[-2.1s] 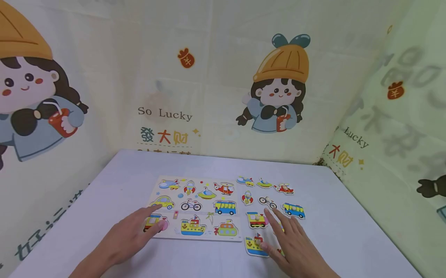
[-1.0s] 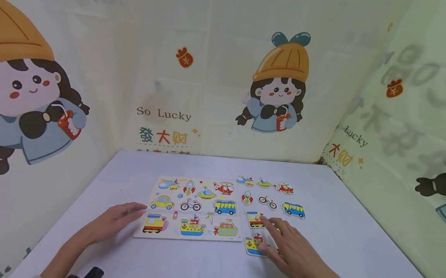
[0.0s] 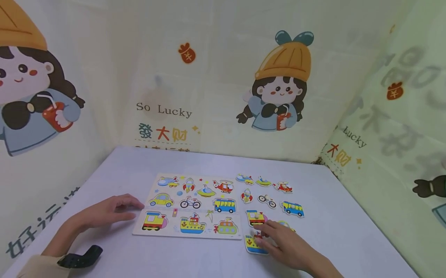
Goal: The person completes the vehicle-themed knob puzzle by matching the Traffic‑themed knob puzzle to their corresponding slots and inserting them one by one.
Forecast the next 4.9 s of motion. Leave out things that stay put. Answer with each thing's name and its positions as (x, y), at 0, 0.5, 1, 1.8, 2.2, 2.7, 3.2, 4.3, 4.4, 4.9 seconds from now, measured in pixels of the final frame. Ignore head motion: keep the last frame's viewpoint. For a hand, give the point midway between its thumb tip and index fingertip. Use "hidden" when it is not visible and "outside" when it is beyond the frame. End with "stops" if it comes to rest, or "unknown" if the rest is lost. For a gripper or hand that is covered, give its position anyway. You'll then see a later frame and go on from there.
yellow and blue ship puzzle piece: (254, 244) (254, 244) (254, 244) (246, 243) (238, 243) (227, 239) (219, 235) (200, 225) (199, 225) (194, 225)
right hand: (253, 240) (253, 249) (255, 247) (245, 245) (238, 245) (227, 241) (217, 235) (199, 225) (198, 225) (194, 225)

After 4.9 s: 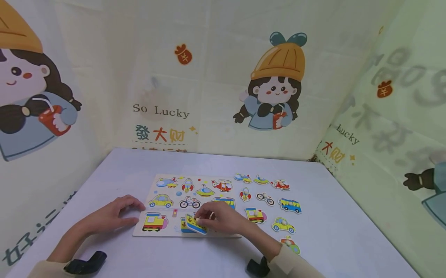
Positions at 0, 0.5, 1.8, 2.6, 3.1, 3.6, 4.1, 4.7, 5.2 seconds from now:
right hand: (195, 225) (191, 223) (191, 225) (206, 224) (216, 225) (226, 226) (235, 224) (247, 221) (252, 219)

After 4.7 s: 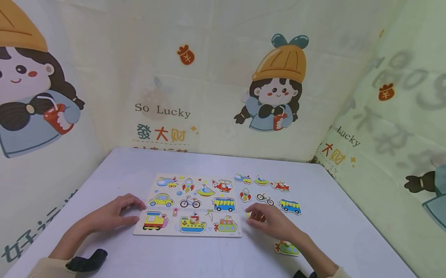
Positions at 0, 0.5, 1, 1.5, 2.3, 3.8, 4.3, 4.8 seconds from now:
red and yellow train puzzle piece: (256, 216) (256, 216) (253, 216) (253, 215) (252, 213) (229, 213) (223, 213) (216, 213)
right hand: (247, 221) (251, 219) (251, 217) (251, 217) (249, 215) (225, 213) (218, 214) (211, 213)

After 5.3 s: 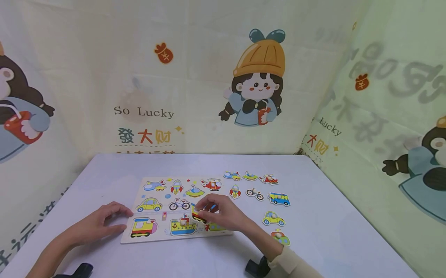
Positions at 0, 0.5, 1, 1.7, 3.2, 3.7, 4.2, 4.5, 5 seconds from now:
red and yellow train puzzle piece: (200, 214) (193, 215) (186, 216) (174, 221) (143, 229) stops
right hand: (196, 215) (189, 216) (181, 217) (170, 222) (143, 230) (139, 230) (136, 229) stops

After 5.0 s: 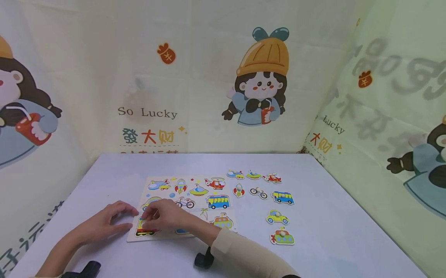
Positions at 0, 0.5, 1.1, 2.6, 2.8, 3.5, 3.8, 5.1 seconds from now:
right hand: (140, 226) (149, 216) (162, 209) (204, 196) (207, 196) (223, 191) (230, 189) (237, 188)

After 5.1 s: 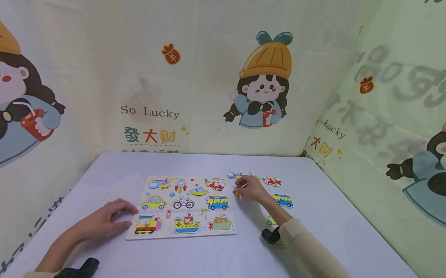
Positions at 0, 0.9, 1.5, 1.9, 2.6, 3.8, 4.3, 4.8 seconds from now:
rocket puzzle piece: (238, 192) (238, 192) (236, 192) (234, 192) (223, 190) (198, 193) (189, 190) (181, 189)
right hand: (236, 190) (235, 191) (234, 190) (232, 190) (220, 189) (196, 191) (186, 190) (178, 189)

